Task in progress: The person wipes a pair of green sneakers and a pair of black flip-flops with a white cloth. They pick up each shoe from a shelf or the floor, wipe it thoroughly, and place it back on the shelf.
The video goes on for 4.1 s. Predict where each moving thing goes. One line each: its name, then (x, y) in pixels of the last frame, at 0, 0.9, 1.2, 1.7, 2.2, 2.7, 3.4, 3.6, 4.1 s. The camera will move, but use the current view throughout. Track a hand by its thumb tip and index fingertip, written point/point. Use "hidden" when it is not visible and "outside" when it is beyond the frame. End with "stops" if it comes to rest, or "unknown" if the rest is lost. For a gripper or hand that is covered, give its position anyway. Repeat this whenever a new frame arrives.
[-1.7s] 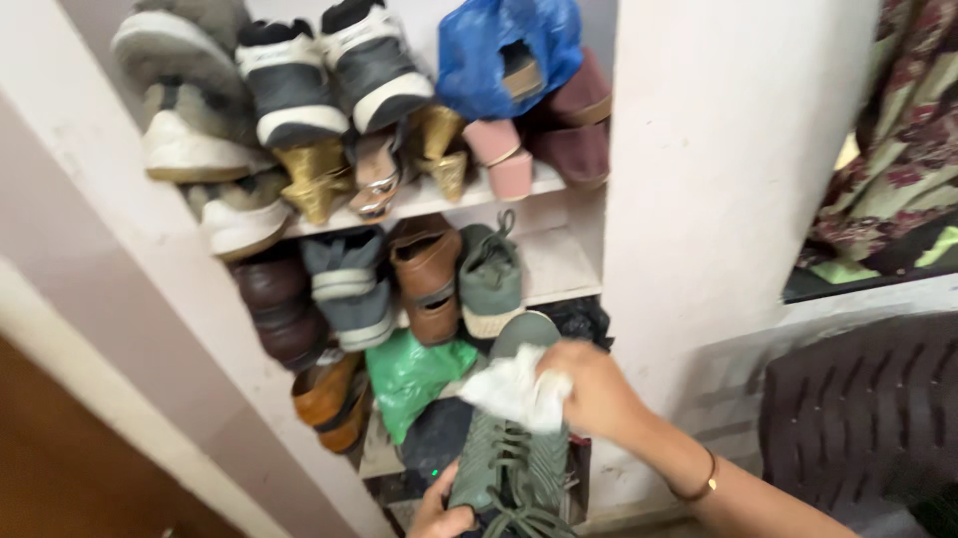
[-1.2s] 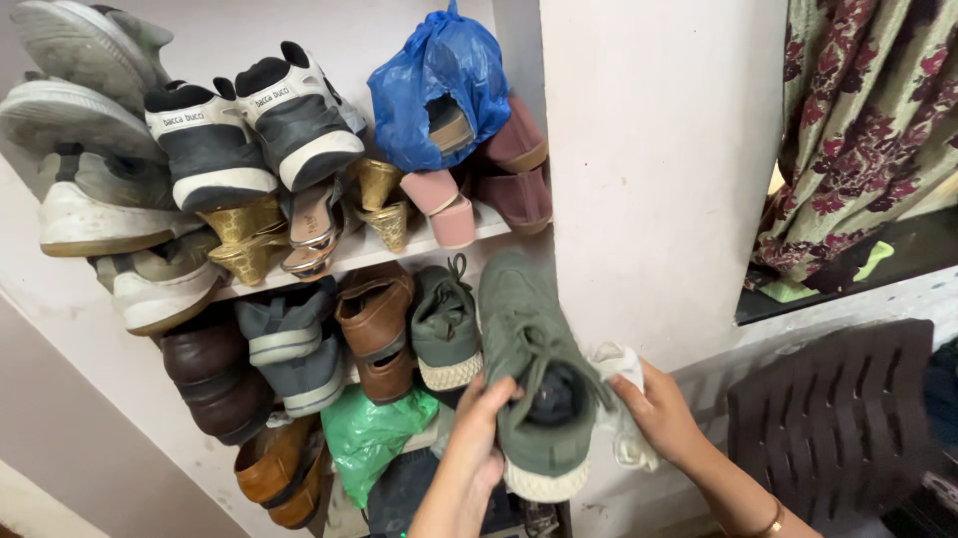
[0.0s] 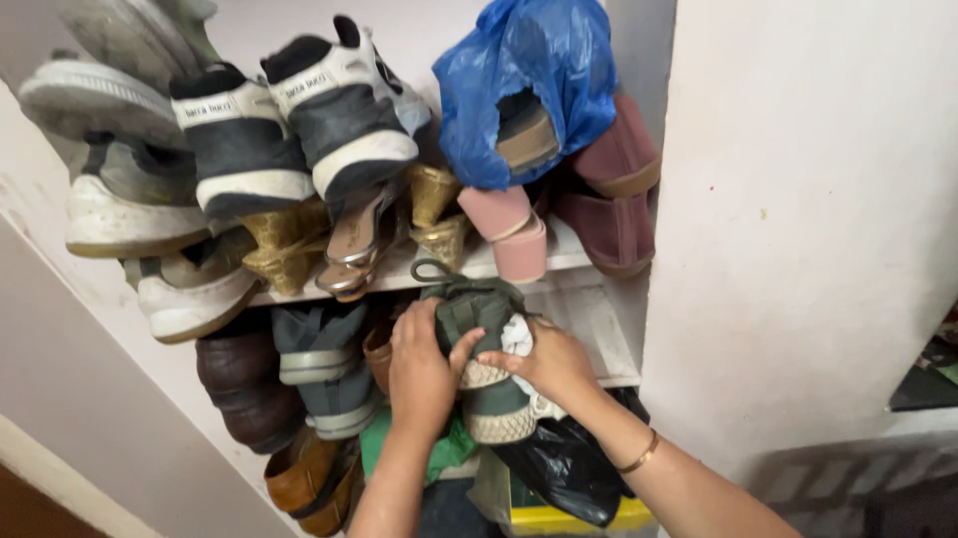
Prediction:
white cloth: (519, 347) (512, 327) (487, 397) (540, 353) (542, 330) (551, 417) (536, 353) (476, 334) (523, 330)
green sneaker: (479, 329) (465, 337) (467, 332) (471, 341) (467, 335) (466, 335) (462, 335) (457, 334) (455, 350)
left hand: (479, 330)/(435, 297) (457, 328)/(436, 304) (448, 320)/(436, 304) (455, 322)/(436, 304) (481, 357)/(428, 302) (479, 355)/(432, 303) (472, 363)/(436, 294) (460, 365)/(436, 294) (466, 377)/(431, 304)
right hand: (484, 360)/(511, 325) (520, 372)/(513, 330) (515, 417)/(484, 386) (558, 374)/(544, 340) (534, 341)/(527, 326) (559, 399)/(548, 390) (546, 388)/(533, 342) (512, 384)/(473, 333) (555, 376)/(523, 339)

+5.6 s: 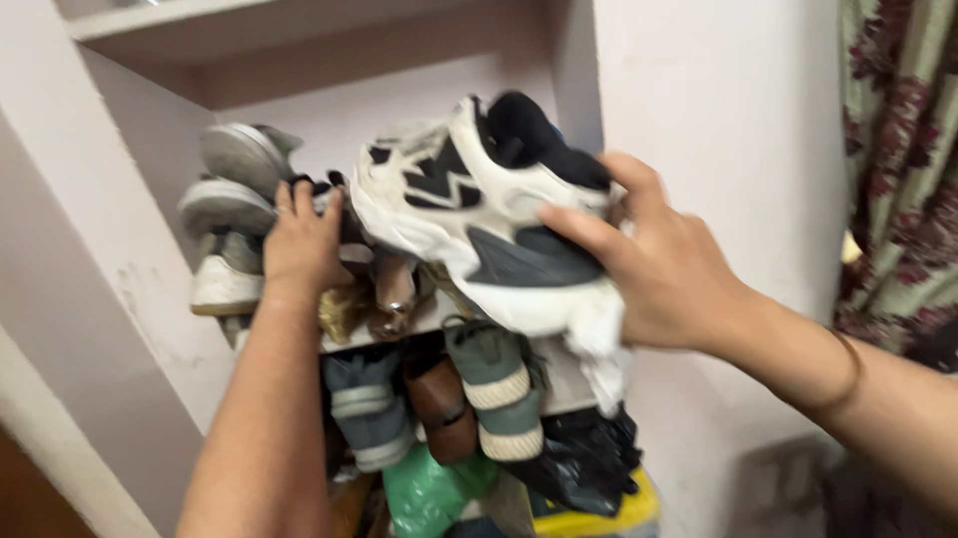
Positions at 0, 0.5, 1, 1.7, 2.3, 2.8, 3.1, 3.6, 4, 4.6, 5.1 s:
white cloth: (599, 356) outside (670, 515) (601, 434) (634, 393) (627, 374) (641, 374) (643, 394) (637, 393) (650, 385) (656, 379)
black and white sneaker: (491, 217) (642, 455) (626, 409) (593, 351) (598, 379) stops
black and white sneaker: (317, 209) (362, 240) (408, 349) (500, 421) (555, 354) (567, 349) (575, 336) (576, 347) (569, 351) (570, 345) (574, 345)
left hand: (346, 281)/(337, 187) (383, 326)/(364, 247) (433, 457)/(402, 386) (486, 504)/(495, 463) (576, 441)/(585, 356) (593, 418)/(590, 346) (609, 400)/(607, 325) (602, 401)/(570, 325) (591, 412)/(568, 334) (592, 394)/(539, 316) (596, 382)/(555, 322)
right hand: (570, 303)/(547, 212) (746, 535)/(686, 491) (684, 493)/(638, 445) (609, 416)/(578, 363) (622, 359)/(627, 321) (604, 341)/(580, 304) (595, 330)/(582, 313) (599, 377)/(616, 320) (575, 367)/(589, 305) (578, 363)/(575, 299) (582, 361)/(571, 308)

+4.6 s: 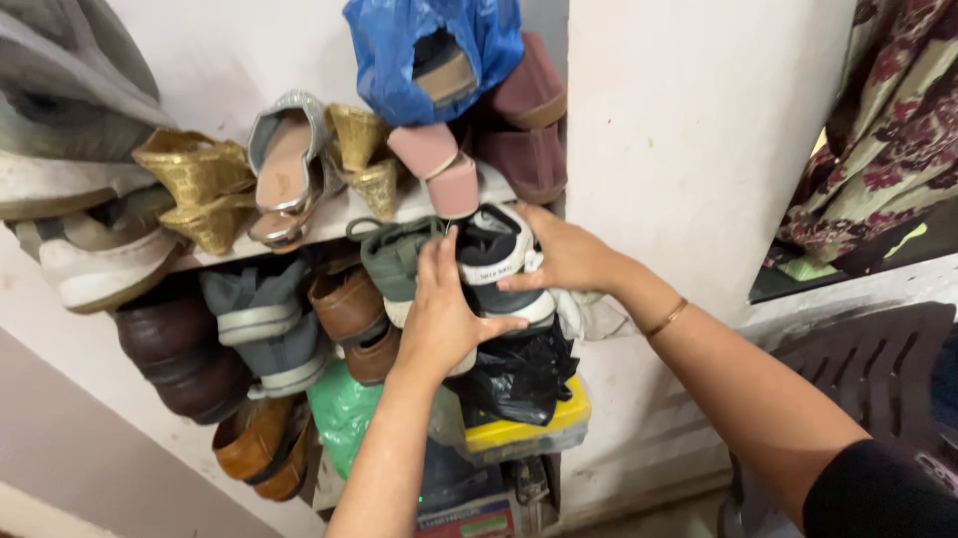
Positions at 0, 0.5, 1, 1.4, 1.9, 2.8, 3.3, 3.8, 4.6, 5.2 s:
white cloth: (587, 312) (594, 306) (562, 364) (564, 352) (574, 330) outside outside outside outside outside
left hand: (519, 326)/(457, 231) (524, 312)/(479, 236) (521, 304)/(454, 244) (521, 293)/(461, 238) (488, 284)/(427, 231) outside outside outside outside outside
right hand: (504, 289)/(507, 205) (509, 287)/(501, 215) (528, 323)/(554, 267) (527, 308)/(551, 256) (546, 267)/(573, 224) outside outside outside outside outside

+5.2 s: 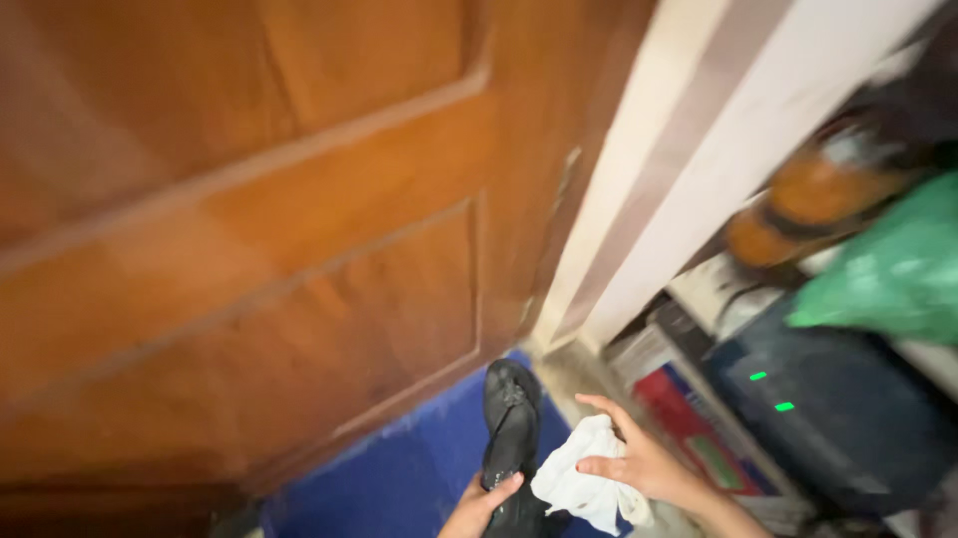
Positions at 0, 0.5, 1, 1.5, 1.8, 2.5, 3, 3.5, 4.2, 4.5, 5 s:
white cloth: (587, 475) outside outside outside outside outside (943, 328) outside outside (922, 349) outside
black flip-flop: (512, 441) (908, 290) outside outside (951, 344) outside outside (887, 319) (957, 201) (891, 248) (899, 288)
left hand: (517, 478)/(509, 466) (857, 413)/(797, 289) (877, 393)/(882, 259) (840, 391)/(835, 303) (819, 383)/(883, 282) (892, 405)/(880, 289) (822, 409)/(839, 322) (817, 390)/(789, 292) (913, 268)/(863, 243) (857, 248)/(842, 298) (898, 254)/(872, 258)
right hand: (581, 468)/(582, 401) outside outside outside outside outside outside outside outside (824, 404)/(860, 370) outside

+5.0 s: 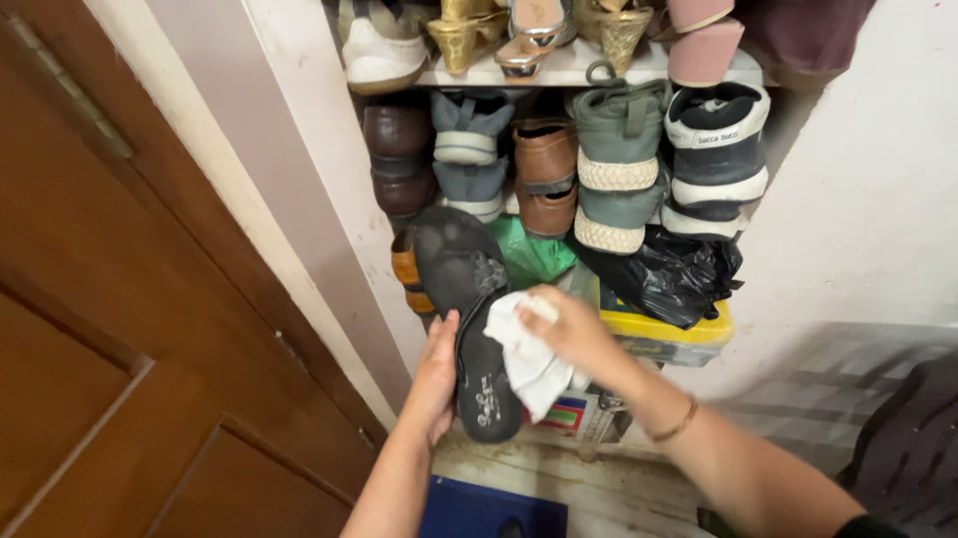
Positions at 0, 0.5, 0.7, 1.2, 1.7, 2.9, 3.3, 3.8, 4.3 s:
white cloth: (528, 351) (503, 410) (536, 352) (512, 344) (568, 287) (516, 300) (510, 261) (527, 261) (537, 316)
black flip-flop: (472, 324) (506, 347) (500, 364) (503, 361) (500, 362) (479, 321) (487, 319) (501, 324) (506, 307)
left hand: (450, 320)/(463, 311) (476, 328)/(507, 339) (469, 328)/(498, 328) (482, 326)/(498, 326) (486, 331)/(497, 322) (462, 303)/(467, 292) (467, 297)/(474, 290) (481, 295)/(491, 289) (487, 295)/(493, 282)
right hand: (519, 314)/(521, 307) (500, 396)/(488, 368) (533, 335)/(538, 303) (523, 356)/(506, 336) (558, 280)/(558, 277) (539, 330)/(503, 300) (533, 302)/(509, 273) (535, 304)/(515, 272) (542, 340)/(521, 323)

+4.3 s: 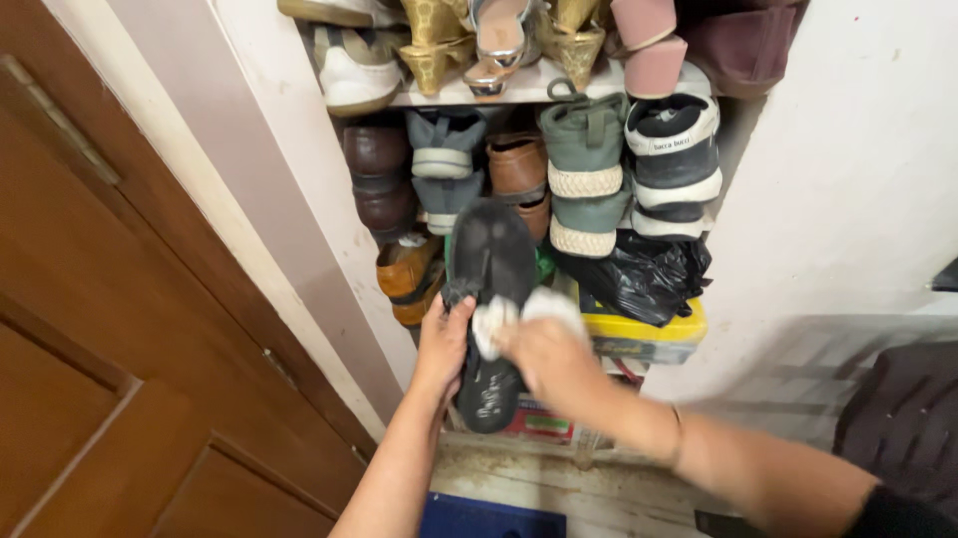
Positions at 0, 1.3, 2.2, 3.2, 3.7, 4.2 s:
white cloth: (518, 320) (519, 385) (534, 256) (572, 329) (523, 311) (531, 256)
black flip-flop: (489, 314) (440, 275) (512, 308) (466, 242) (471, 301) (473, 302)
left hand: (471, 303)/(477, 290) (419, 264)/(423, 255) (476, 288)/(487, 286) (440, 223)/(446, 212) (430, 245)/(467, 245) (438, 258)/(479, 256)
right hand: (524, 342)/(503, 327) (501, 417)/(478, 397) (568, 302)/(548, 270) (515, 382)/(485, 358) (536, 283)/(503, 242) (541, 269)/(512, 224)

